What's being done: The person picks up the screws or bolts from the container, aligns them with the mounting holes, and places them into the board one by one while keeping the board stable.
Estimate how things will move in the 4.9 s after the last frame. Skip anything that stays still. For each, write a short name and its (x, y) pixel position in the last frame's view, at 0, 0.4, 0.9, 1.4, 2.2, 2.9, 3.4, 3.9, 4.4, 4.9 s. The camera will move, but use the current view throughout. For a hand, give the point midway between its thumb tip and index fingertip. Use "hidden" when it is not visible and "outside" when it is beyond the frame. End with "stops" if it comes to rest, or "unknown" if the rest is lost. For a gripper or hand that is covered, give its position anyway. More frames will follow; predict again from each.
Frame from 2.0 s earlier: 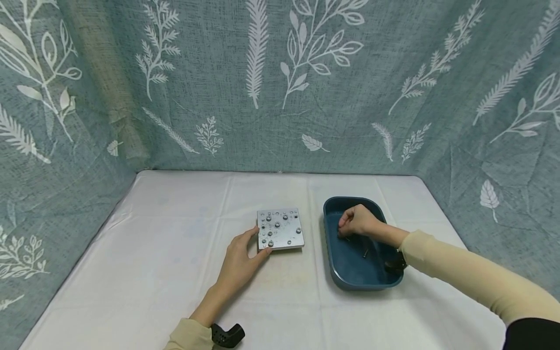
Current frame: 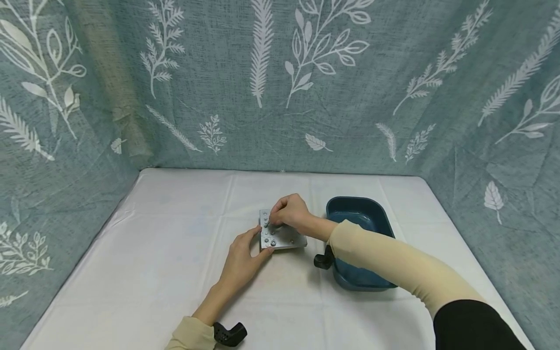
small metal screw: hidden hidden hidden hidden (351, 253) (348, 250) (345, 236) (318, 210) (296, 213) (298, 213)
right hand: (260, 217) (257, 223) (305, 222) (350, 241) (339, 249) (337, 248) (332, 230) (307, 204) (287, 206) (289, 208)

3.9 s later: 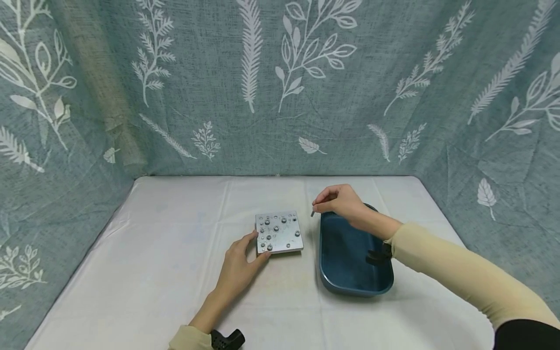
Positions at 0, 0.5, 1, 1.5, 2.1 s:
small metal screw: (313, 212) (292, 215) (294, 216) (293, 217) hidden
right hand: (302, 206) (282, 209) stops

